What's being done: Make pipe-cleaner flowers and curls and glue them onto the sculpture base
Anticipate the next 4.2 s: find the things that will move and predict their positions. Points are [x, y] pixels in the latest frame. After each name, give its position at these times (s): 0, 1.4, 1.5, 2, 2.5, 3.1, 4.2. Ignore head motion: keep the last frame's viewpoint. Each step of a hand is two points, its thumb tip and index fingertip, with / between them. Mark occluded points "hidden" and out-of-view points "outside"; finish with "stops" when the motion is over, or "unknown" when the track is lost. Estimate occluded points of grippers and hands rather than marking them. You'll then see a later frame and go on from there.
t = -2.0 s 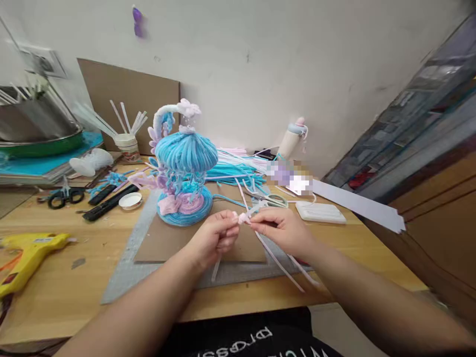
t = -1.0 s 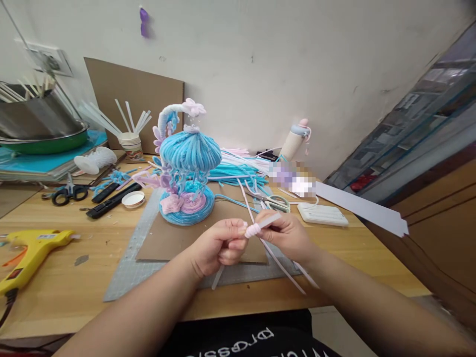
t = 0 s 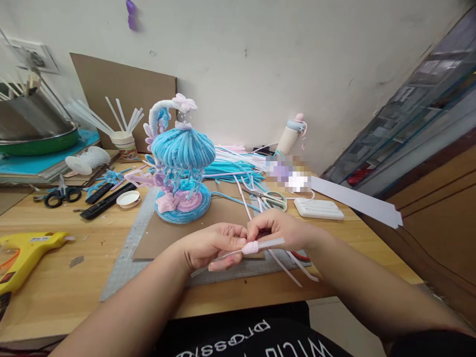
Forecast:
pale pink pipe cleaner curl: [251, 248] [238, 223] [240, 225] [237, 225] [241, 226] [243, 207] [250, 202]
translucent glue stick: [234, 253] [226, 264] [227, 263] [219, 264] [226, 258] [227, 235] [231, 213]
left hand: [250, 244]/[250, 248] [242, 215]/[237, 223] [243, 215]/[237, 222] [243, 220]/[237, 227] [245, 217]/[239, 222] [242, 213]/[240, 221] [228, 220]/[227, 220]
right hand: [251, 253]/[250, 248] [241, 221]/[242, 229] [242, 219]/[243, 234] [241, 230]/[247, 239] [241, 225]/[247, 233] [244, 213]/[249, 218] [253, 203]/[245, 203]

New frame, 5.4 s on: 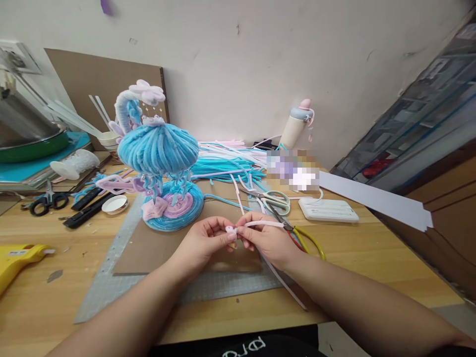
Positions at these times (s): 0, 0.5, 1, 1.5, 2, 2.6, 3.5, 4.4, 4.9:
pale pink pipe cleaner curl: [231, 232] [225, 224] [229, 228] [229, 232] [230, 232] [230, 228] [233, 231] [234, 230] [240, 252]
left hand: [239, 234]/[235, 233] [232, 226]/[229, 227] [228, 228]/[232, 227] [231, 234]/[231, 233] [235, 236]/[232, 236] [235, 232]/[230, 222] [239, 234]/[234, 234] [232, 227]/[231, 228] [242, 242]/[244, 245]
right hand: [236, 228]/[238, 228] [246, 220]/[240, 220] [254, 244]/[239, 243] [252, 238]/[251, 244] [248, 240]/[247, 247] [244, 237]/[242, 237] [246, 232]/[243, 238] [245, 235]/[244, 238] [241, 230]/[245, 238]

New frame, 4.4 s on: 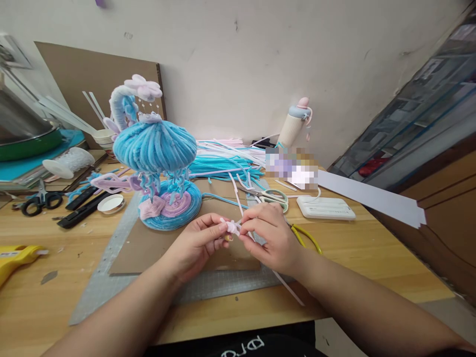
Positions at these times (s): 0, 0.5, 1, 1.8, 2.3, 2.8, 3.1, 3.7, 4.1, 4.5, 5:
pale pink pipe cleaner curl: [233, 228] [239, 250] [237, 247] [233, 241] [234, 238] [237, 243] [239, 245] [232, 239] [233, 234] [234, 236] [232, 238]
left hand: [230, 225]/[230, 227] [241, 241]/[242, 243] [243, 238]/[235, 246] [240, 236]/[233, 243] [240, 236]/[232, 240] [244, 240]/[233, 246] [245, 241]/[235, 250] [241, 237]/[234, 240] [234, 227]/[231, 233] stops
right hand: [243, 233]/[243, 236] [239, 228]/[243, 236] [246, 217]/[256, 230] [249, 215]/[251, 217] [238, 236]/[237, 244] [236, 242]/[243, 246] [241, 241]/[247, 241] [236, 241]/[242, 250] [237, 233]/[232, 236] [239, 239]/[232, 239] [240, 237]/[233, 234]

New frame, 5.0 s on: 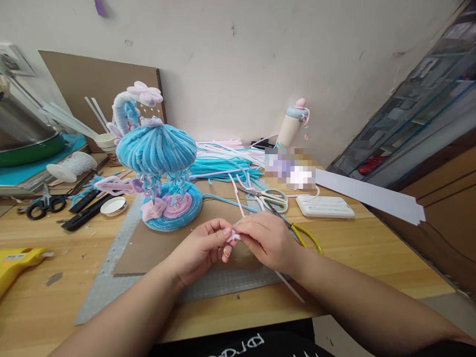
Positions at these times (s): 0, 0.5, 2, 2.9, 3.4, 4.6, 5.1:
left hand: [235, 229]/[232, 235] [241, 236]/[235, 234] [237, 236]/[234, 239] [236, 241]/[227, 254] [237, 238]/[233, 247] [228, 240]/[230, 245] [236, 246]/[231, 253]
right hand: [240, 235]/[234, 233] [246, 234]/[236, 235] [244, 230]/[238, 233] [244, 226]/[240, 233] [241, 237]/[233, 238] [235, 240]/[243, 252] [242, 251]/[244, 260]

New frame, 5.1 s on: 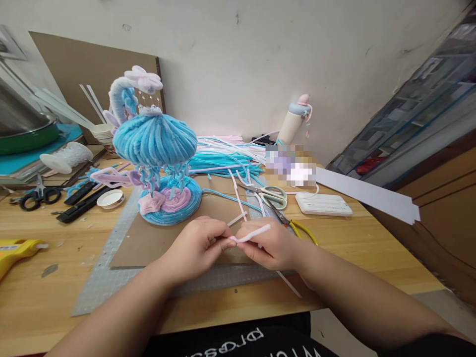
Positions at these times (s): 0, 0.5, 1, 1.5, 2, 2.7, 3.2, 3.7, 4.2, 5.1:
pale pink pipe cleaner curl: [235, 240] [233, 227] [233, 241] [235, 236] [235, 242] [237, 238] [217, 214] [234, 224] [228, 218] [233, 229]
red and yellow handled scissors: [289, 225] [289, 225] [289, 225] [289, 225] [289, 225] [289, 225] [289, 225] [290, 236] [295, 273] [255, 268]
left hand: [235, 241]/[230, 248] [227, 231]/[225, 239] [239, 241]/[229, 253] [231, 237]/[229, 246] [242, 243]/[231, 255] [232, 242]/[231, 250] [222, 215]/[217, 229] [235, 228]/[236, 229] [227, 223]/[230, 231] [234, 230]/[225, 242]
right hand: [241, 245]/[243, 255] [240, 223]/[246, 240] [240, 244]/[242, 250] [236, 231]/[241, 243] [243, 247]/[240, 256] [236, 235]/[245, 247] [294, 220]/[299, 222] [294, 238]/[301, 241] [296, 277]/[286, 275] [245, 276]/[259, 284]

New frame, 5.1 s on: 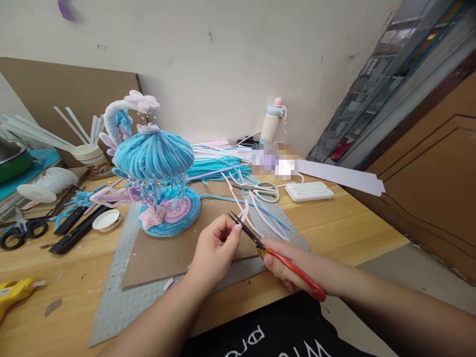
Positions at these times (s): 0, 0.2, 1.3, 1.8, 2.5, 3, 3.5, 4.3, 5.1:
pale pink pipe cleaner curl: [239, 225] [240, 228] [239, 220] [226, 219] [231, 228] [231, 227] [232, 226] [238, 209] [237, 211]
red and yellow handled scissors: [268, 252] [267, 250] [281, 218] [271, 213] stops
left hand: [241, 226]/[235, 239] [243, 226]/[236, 238] [244, 223]/[239, 227] [233, 215]/[225, 222] [237, 231]/[233, 230] [242, 225]/[232, 228] [239, 224]/[233, 228] [102, 248]/[120, 242] unknown
right hand: [259, 263]/[271, 269] [258, 262]/[273, 268] [272, 216]/[283, 217] [226, 220]/[228, 221] [231, 225]/[230, 228] [234, 227]/[232, 229] [233, 230]/[230, 228] [238, 208]/[237, 211] [236, 210]/[236, 213]

